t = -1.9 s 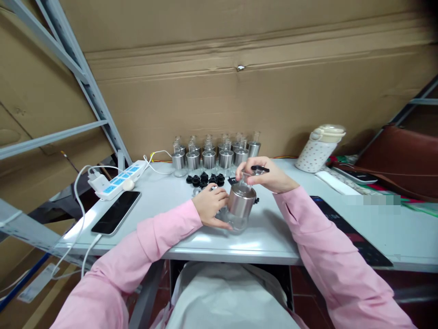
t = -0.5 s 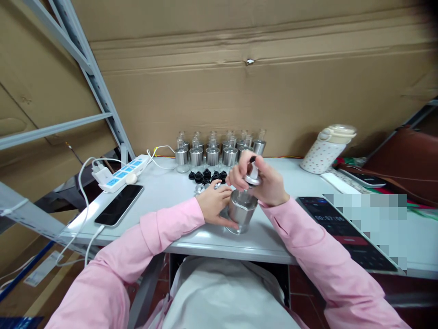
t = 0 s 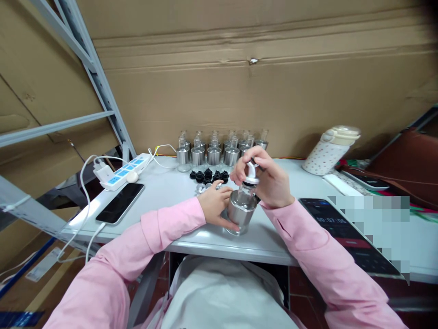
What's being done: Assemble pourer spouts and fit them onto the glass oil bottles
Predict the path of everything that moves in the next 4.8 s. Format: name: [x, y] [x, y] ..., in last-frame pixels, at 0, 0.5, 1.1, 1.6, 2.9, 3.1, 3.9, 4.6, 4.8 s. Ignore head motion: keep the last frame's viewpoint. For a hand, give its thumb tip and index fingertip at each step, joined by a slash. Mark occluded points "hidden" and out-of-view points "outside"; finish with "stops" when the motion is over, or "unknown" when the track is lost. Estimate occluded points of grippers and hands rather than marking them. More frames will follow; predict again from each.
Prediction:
glass oil bottle with steel sleeve: [241, 210] [243, 214] [244, 214] [246, 214] [247, 206] [269, 163] [280, 160] [265, 157] [265, 157]
assembled silver and black pourer: hidden hidden hidden hidden [253, 165] [296, 120] [291, 139] [275, 134] [274, 134]
left hand: [238, 234]/[239, 208] [239, 237]/[237, 208] [239, 236]/[238, 209] [239, 235]/[238, 209] [237, 230]/[238, 207] [238, 225]/[239, 204] [238, 221]/[239, 203] stops
right hand: [254, 159]/[247, 162] [254, 162]/[256, 173] [257, 165]/[255, 180] [259, 168]/[259, 183] [240, 201]/[262, 155] [259, 157]/[296, 119] [269, 157]/[296, 137] [262, 166]/[275, 146] [261, 166]/[277, 147]

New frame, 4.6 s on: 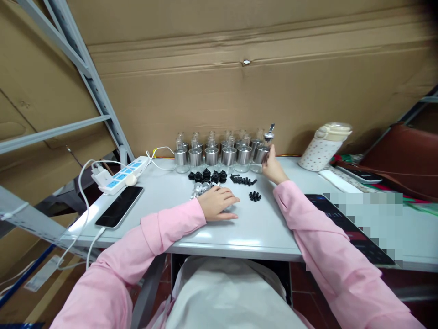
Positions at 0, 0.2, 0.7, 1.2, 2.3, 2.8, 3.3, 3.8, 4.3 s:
silver pourer spout: hidden hidden hidden [230, 188] [256, 220] [256, 220] [256, 220] [236, 202] [229, 185]
left hand: [238, 219]/[238, 202] [238, 218]/[239, 201] [228, 205]/[234, 204] [231, 196]/[230, 201] [231, 195]/[237, 194] [236, 204]/[236, 199] [237, 208]/[237, 201] [238, 203]/[234, 199] [232, 191]/[225, 192]
right hand: [259, 164]/[271, 145] [258, 165]/[273, 146] [257, 159]/[279, 139] [262, 150]/[267, 139] [231, 179]/[240, 184] [249, 199]/[248, 195] [243, 213]/[242, 210] [236, 192]/[234, 185] [236, 190]/[234, 185]

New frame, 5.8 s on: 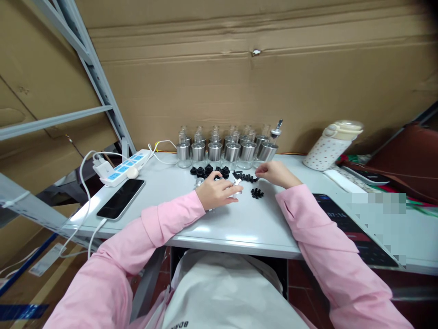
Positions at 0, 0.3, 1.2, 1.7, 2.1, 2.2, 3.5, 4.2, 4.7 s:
small black spout cap: hidden hidden hidden hidden hidden [254, 182] [253, 175] [253, 173] [239, 179]
right hand: [257, 175]/[255, 176] [258, 177]/[256, 178] [258, 178]/[256, 179] [258, 185]/[259, 187] [256, 184]/[257, 186] [255, 184]/[256, 186] [254, 174]/[254, 175] [253, 174]/[254, 174] [241, 185]/[238, 182]

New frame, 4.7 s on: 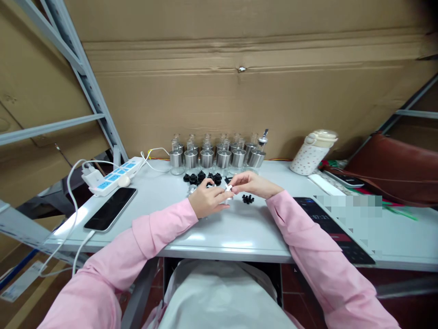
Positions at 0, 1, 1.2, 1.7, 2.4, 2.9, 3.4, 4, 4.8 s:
silver pourer spout: [227, 190] [226, 185] [229, 183] [229, 184] [232, 186] [233, 185] [237, 184] [243, 165] [239, 168]
small black spout cap: [231, 186] [230, 179] [233, 176] [236, 178] [236, 174] [240, 177] [243, 179] hidden hidden
left hand: [231, 206]/[232, 195] [227, 197]/[230, 185] [231, 196]/[234, 185] [230, 195]/[233, 183] [232, 194]/[236, 178] [234, 198]/[239, 186] [234, 198]/[240, 189] [211, 173]/[213, 165] [210, 182]/[209, 178]
right hand: [232, 192]/[230, 189] [233, 178]/[231, 179] [235, 174]/[232, 175] [240, 174]/[236, 176] [238, 170]/[235, 172] [244, 175]/[242, 175] [245, 176]/[230, 180] [252, 152]/[245, 158] [246, 156]/[241, 162]

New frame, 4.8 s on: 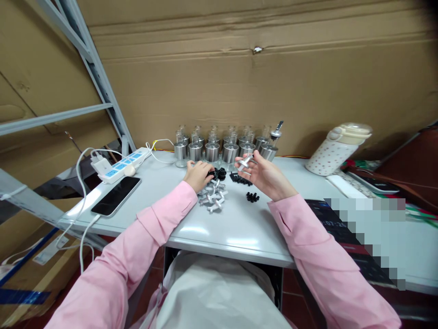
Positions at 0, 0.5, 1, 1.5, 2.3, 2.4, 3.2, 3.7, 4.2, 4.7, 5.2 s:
silver pourer spout: [244, 164] [238, 164] [236, 166] [235, 168] [234, 176] [234, 176] [234, 179] [228, 170] [223, 171] stops
black ribbed stopper: [211, 173] [225, 172] [228, 171] [229, 174] [230, 186] [230, 186] [231, 189] [226, 178] [223, 178] stops
left hand: [213, 176]/[213, 172] [221, 175]/[220, 171] [225, 177]/[222, 173] [229, 182]/[223, 173] [232, 192]/[233, 175] [233, 193]/[233, 176] [234, 194]/[234, 182] [230, 187]/[226, 172] [230, 186]/[229, 170] [232, 189]/[227, 174] [230, 188]/[227, 175]
right hand: [253, 150]/[246, 156] [247, 157]/[242, 157] [245, 157]/[240, 157] [243, 159]/[237, 160] [237, 164]/[233, 167] [237, 165]/[233, 167] [235, 170]/[231, 169] [234, 167]/[225, 162] [230, 176]/[226, 172] [228, 179]/[223, 174] [227, 179]/[224, 175]

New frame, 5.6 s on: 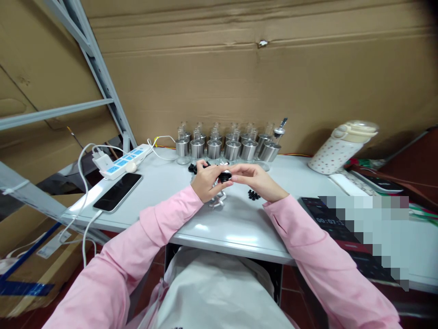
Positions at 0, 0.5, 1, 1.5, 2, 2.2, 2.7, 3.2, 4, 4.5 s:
left hand: [234, 184]/[230, 173] [236, 186]/[231, 174] [229, 175]/[230, 169] [228, 177]/[230, 170] [224, 186]/[225, 178] [223, 186]/[224, 179] [225, 181]/[229, 169] [227, 179]/[233, 168] [219, 182]/[231, 174] [223, 182]/[231, 175]
right hand: [230, 179]/[227, 175] [228, 180]/[227, 180] [229, 179]/[230, 174] [229, 180]/[233, 171] [228, 188]/[233, 178] [227, 188]/[234, 179] [229, 181]/[235, 171] [231, 176]/[233, 170] [249, 171]/[244, 172] [260, 175]/[252, 175]

